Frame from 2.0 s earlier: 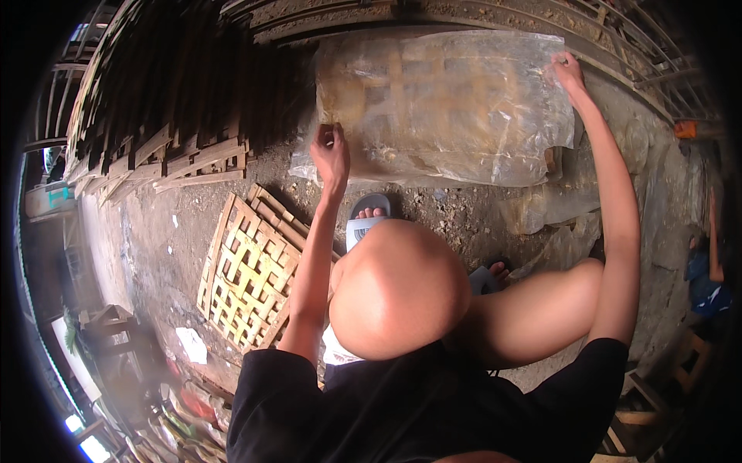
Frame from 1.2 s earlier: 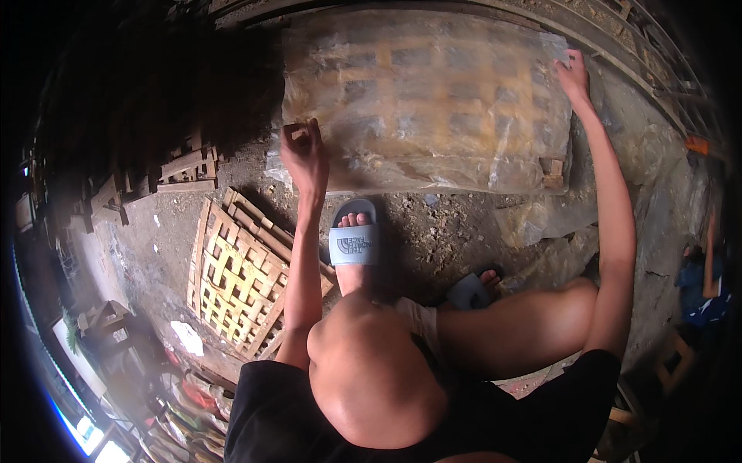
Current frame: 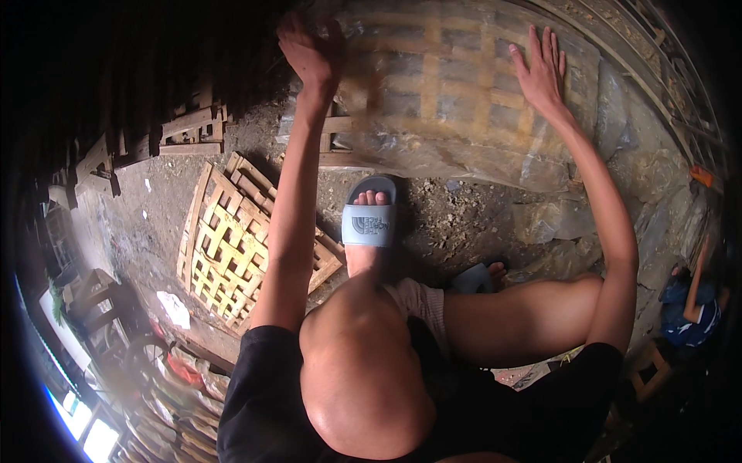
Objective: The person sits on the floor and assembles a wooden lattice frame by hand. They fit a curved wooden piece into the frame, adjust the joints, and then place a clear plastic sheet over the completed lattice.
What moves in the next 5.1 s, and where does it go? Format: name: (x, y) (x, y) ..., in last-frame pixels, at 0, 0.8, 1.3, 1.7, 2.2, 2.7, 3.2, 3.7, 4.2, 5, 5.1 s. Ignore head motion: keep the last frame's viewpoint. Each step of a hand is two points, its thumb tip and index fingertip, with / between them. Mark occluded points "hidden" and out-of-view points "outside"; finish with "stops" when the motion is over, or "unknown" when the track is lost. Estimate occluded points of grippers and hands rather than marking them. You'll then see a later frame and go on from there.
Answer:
left hand: (329, 17)/(314, 10) (357, 79)/(331, 51) (385, 88)/(369, 51) (446, 91)/(430, 47) (449, 91)/(439, 48) (448, 94)/(437, 49) (452, 99)/(441, 53) (447, 101)/(431, 55) (456, 91)/(436, 47) (450, 52)/(447, 18) (379, 26)/outside
right hand: (513, 50)/(534, 24) (469, 79)/(484, 43) (470, 75)/(487, 40) (460, 81)/(484, 53) (586, 121)/(606, 121) (585, 85)/(597, 79) (605, 90)/(608, 94) (558, 44)/(575, 38) (487, 58)/(515, 37) (481, 55)/(507, 34) (478, 55)/(505, 34)

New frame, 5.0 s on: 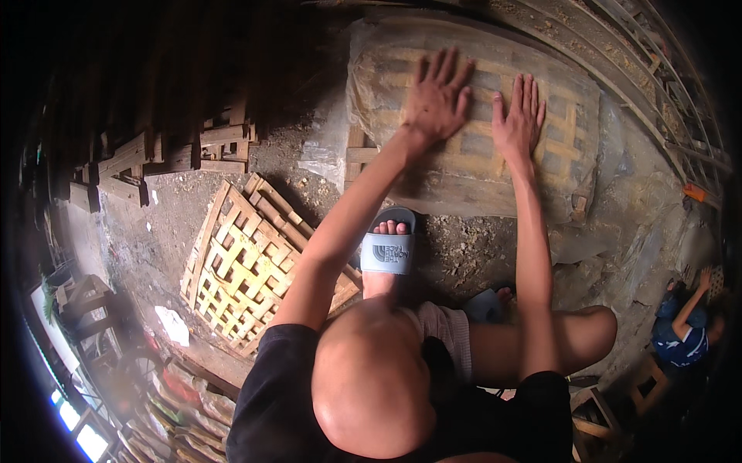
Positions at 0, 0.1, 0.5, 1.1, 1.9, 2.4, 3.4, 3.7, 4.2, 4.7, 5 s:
clear plastic sheet: (475, 116) (477, 115) (479, 117) (478, 121) (477, 118) (479, 133) (485, 123) (476, 123) (472, 118) (468, 121) (477, 115)
left hand: (473, 91)/(471, 58) (409, 61)/(404, 34) (487, 136)/(484, 96) (458, 159)/(456, 120) (325, 173)/(325, 142) (448, 132)/(437, 93) (454, 134)/(443, 96) (446, 136)/(434, 97) (439, 139)/(427, 100) (439, 140)/(428, 102) (484, 111)/(473, 69)
right hand: (498, 94)/(522, 74) (496, 94)/(520, 74) (494, 91)/(519, 71) (496, 90)/(519, 69) (500, 92)/(524, 75) (472, 117)/(497, 93) (610, 190)/(615, 197) (522, 103)/(533, 79) (554, 79)/(567, 65) (555, 83)/(573, 76) (516, 92)/(537, 74)

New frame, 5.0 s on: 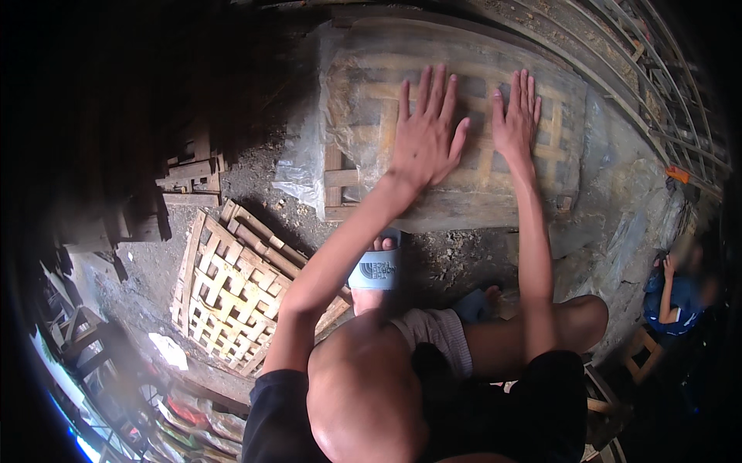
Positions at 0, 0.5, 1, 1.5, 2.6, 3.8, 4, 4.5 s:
left hand: (466, 121)/(452, 74) (445, 65)/(428, 29) (392, 63)/(364, 30) (358, 62)/(323, 31) (418, 98)/(393, 62) (414, 101)/(390, 65) (317, 111)/(300, 95) (444, 172)/(440, 130)

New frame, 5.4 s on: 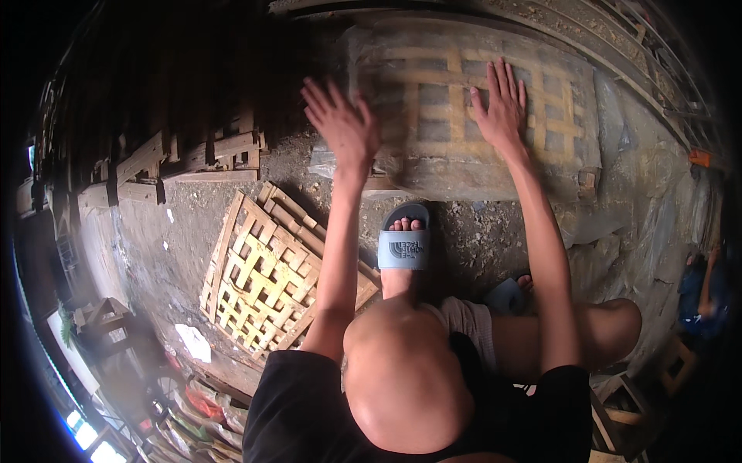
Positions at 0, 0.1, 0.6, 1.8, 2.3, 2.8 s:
left hand: (360, 91)/(325, 77) (448, 77)/(425, 42) (355, 57)/(327, 35) (441, 92)/(430, 57) stops
right hand: (474, 88)/(491, 61) (472, 89)/(487, 60) (473, 85)/(490, 59) (510, 96)/(524, 74) (552, 84)/(564, 71) (575, 88)/(588, 81)

